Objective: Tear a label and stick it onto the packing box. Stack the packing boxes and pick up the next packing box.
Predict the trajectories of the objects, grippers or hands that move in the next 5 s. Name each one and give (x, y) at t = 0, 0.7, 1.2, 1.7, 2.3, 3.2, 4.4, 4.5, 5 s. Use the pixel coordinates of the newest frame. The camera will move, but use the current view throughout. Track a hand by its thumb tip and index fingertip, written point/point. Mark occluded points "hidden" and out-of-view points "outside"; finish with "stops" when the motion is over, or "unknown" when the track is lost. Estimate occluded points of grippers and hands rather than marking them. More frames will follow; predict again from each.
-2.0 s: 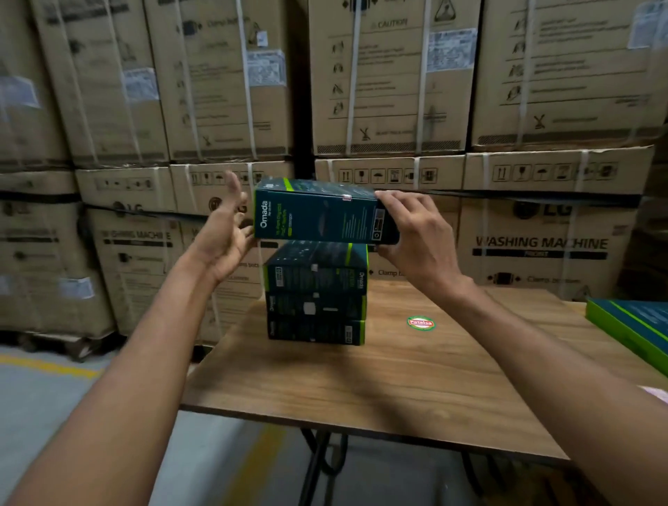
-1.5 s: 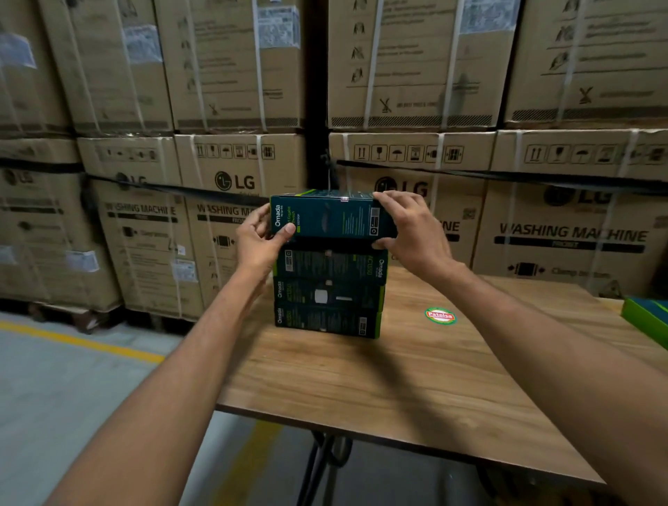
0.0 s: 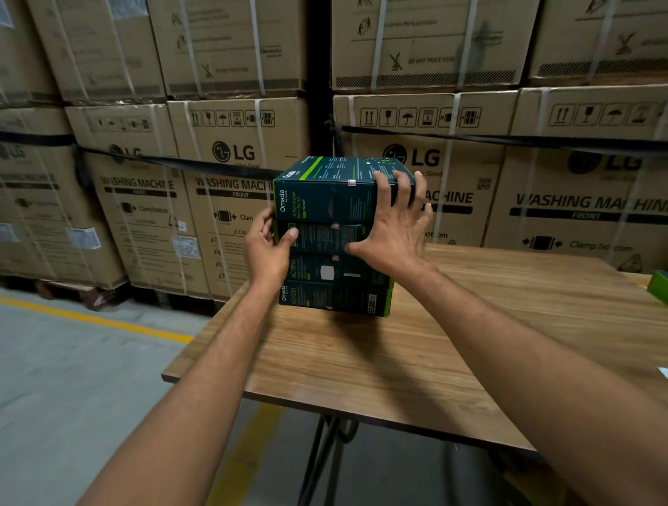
teal and green Omada box: (660, 286) (660, 286) (660, 286) (660, 286) outside outside (517, 354) stops
left hand: (294, 237)/(273, 212) (375, 301)/(360, 281) (638, 409)/(614, 375) outside outside outside (501, 454)/(472, 393) (513, 441)/(476, 387) (507, 413)/(496, 382)
right hand: (349, 246)/(380, 177) (472, 312)/(490, 266) outside outside outside outside (594, 448)/(605, 399) (592, 438)/(590, 394) (573, 425)/(566, 388)

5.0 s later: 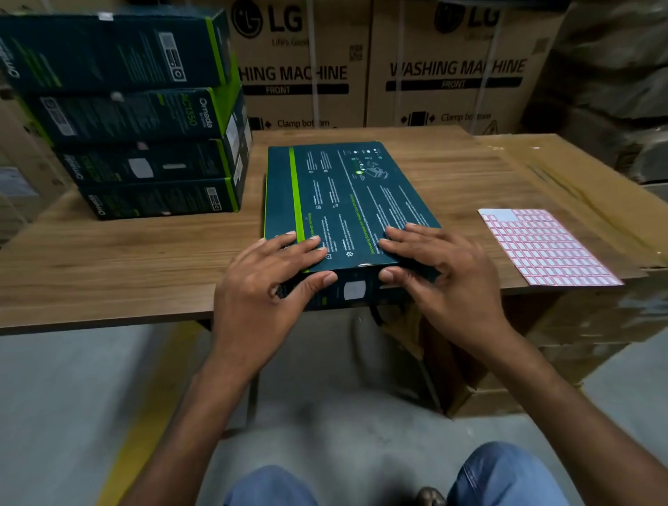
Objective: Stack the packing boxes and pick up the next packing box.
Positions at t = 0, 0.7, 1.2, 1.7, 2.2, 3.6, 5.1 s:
teal and green Omada box: (344, 214) (345, 217) (350, 220) (374, 230) (377, 228) (354, 227) (390, 145)
left hand: (326, 274)/(318, 248) (319, 269)/(321, 250) (345, 270)/(346, 255) (467, 281)/(469, 270) (497, 290)/(495, 279) (295, 249)/(286, 249) (306, 206)/(274, 150)
right hand: (383, 269)/(382, 239) (393, 268)/(385, 238) (430, 275)/(423, 251) (543, 285)/(537, 268) (565, 286)/(561, 267) (409, 234)/(415, 232) (435, 195)/(465, 132)

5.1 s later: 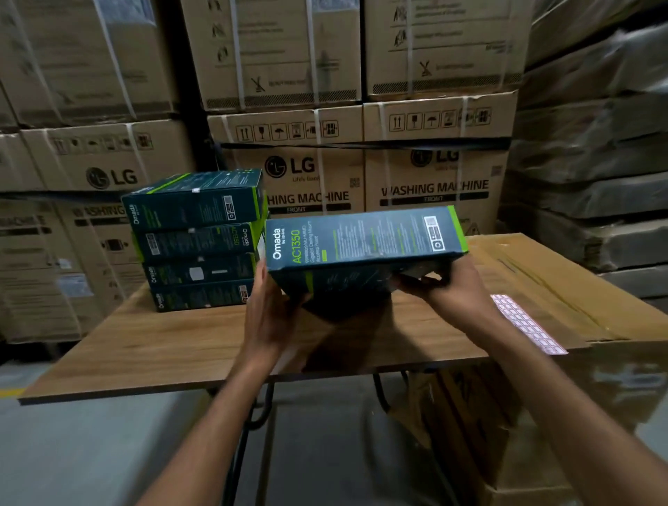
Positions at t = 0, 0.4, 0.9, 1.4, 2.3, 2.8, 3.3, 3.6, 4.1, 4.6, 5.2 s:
teal and green Omada box: (360, 256) (346, 250) (342, 244) (374, 208) (362, 311) (355, 333) (349, 332) (344, 329) stops
left hand: (310, 296)/(289, 260) (311, 264)/(255, 218) (301, 248)/(255, 195) (335, 241)/(296, 202) (314, 309)/(327, 297) (351, 358)/(352, 351) (341, 393)/(343, 351) (321, 385)/(328, 345) (320, 379)/(321, 348) (327, 374)/(322, 352) (324, 374)/(324, 352)
right hand: (394, 286)/(410, 246) (378, 269)/(413, 221) (391, 246)/(394, 176) (402, 221)/(439, 180) (352, 341)/(357, 357) (388, 359)/(393, 410) (404, 374)/(399, 336) (388, 373)/(388, 341) (381, 369)/(385, 341) (374, 369)/(375, 338) (377, 363)/(372, 339)

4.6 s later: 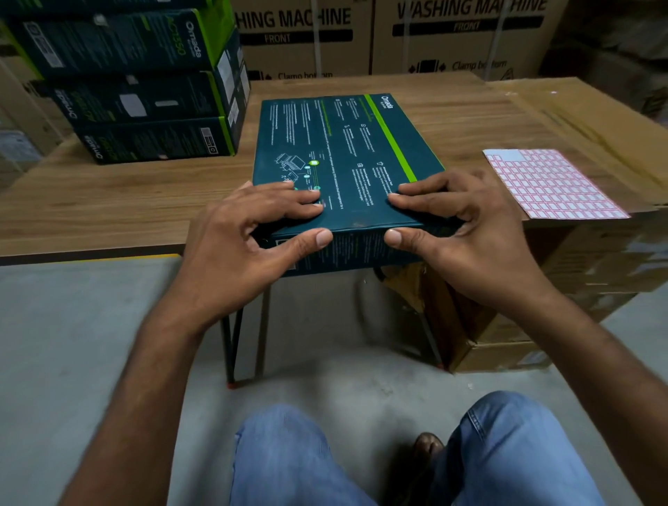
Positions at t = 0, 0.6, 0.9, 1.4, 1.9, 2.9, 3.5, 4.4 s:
teal and green Omada box: (339, 172) (345, 170) (341, 169) (340, 168) (343, 169) (345, 168) (346, 160) (340, 161)
left hand: (323, 235)/(316, 208) (319, 234)/(318, 208) (315, 238)/(320, 210) (323, 230)/(322, 208) (327, 231)/(317, 209) (292, 233)/(293, 204) (299, 217)/(305, 192) (573, 191)/(573, 185)
right hand: (389, 229)/(392, 191) (395, 220)/(387, 192) (394, 229)/(387, 194) (388, 228)/(386, 189) (385, 224)/(387, 190) (423, 219)/(411, 187) (420, 210)/(412, 178) (613, 192)/(612, 167)

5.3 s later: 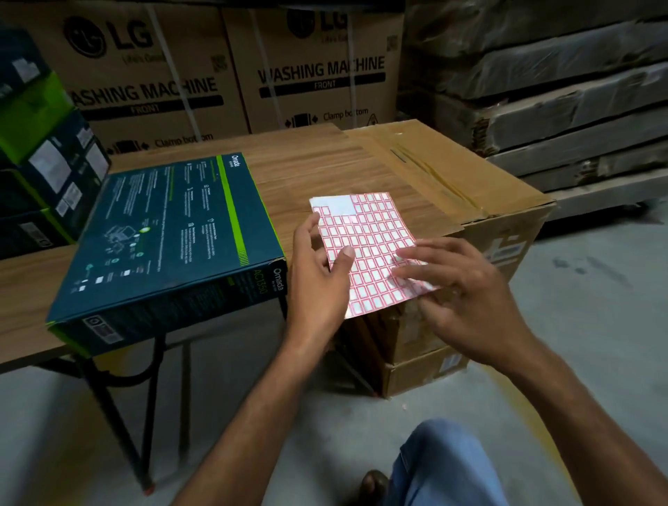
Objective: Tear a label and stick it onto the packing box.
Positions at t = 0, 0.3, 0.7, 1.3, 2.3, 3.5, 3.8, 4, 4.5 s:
sheet of red-bordered white labels: (371, 250) (377, 268) (326, 294) (298, 322) (296, 311) (309, 332) (310, 318) (311, 313) (313, 320)
left hand: (350, 247)/(319, 212) (345, 264)/(308, 200) (271, 250)/(281, 237) (245, 259)/(264, 257) (264, 267)/(257, 253) (257, 265)/(249, 241) (259, 270)/(257, 252) (260, 270)/(258, 254) (258, 267)/(254, 263)
right hand: (417, 290)/(398, 264) (390, 225)/(375, 211) (340, 212)/(322, 199) (298, 245)/(292, 233) (293, 258)/(305, 240) (302, 261)/(306, 228) (299, 266)/(305, 224) (295, 269)/(307, 222) (286, 273)/(302, 221)

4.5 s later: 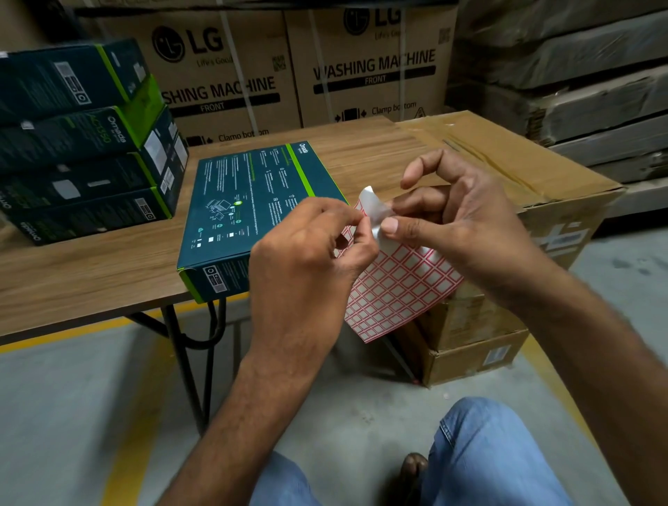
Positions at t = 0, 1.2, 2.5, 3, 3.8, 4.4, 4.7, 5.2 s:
sheet of red-bordered white labels: (397, 273) (387, 274) (365, 284) (363, 292) (380, 305) (392, 296) (390, 306) (391, 294)
left hand: (360, 220)/(354, 219) (366, 208)/(352, 188) (343, 209)/(349, 222) (342, 208)/(350, 222) (341, 237)/(334, 221) (346, 241)/(340, 234) stops
right hand: (384, 225)/(402, 181) (409, 246)/(392, 159) (382, 239)/(377, 213) (384, 241)/(380, 205) (382, 235)/(384, 197) (375, 237)/(387, 198) (377, 239)/(388, 197) (380, 235)/(392, 197)

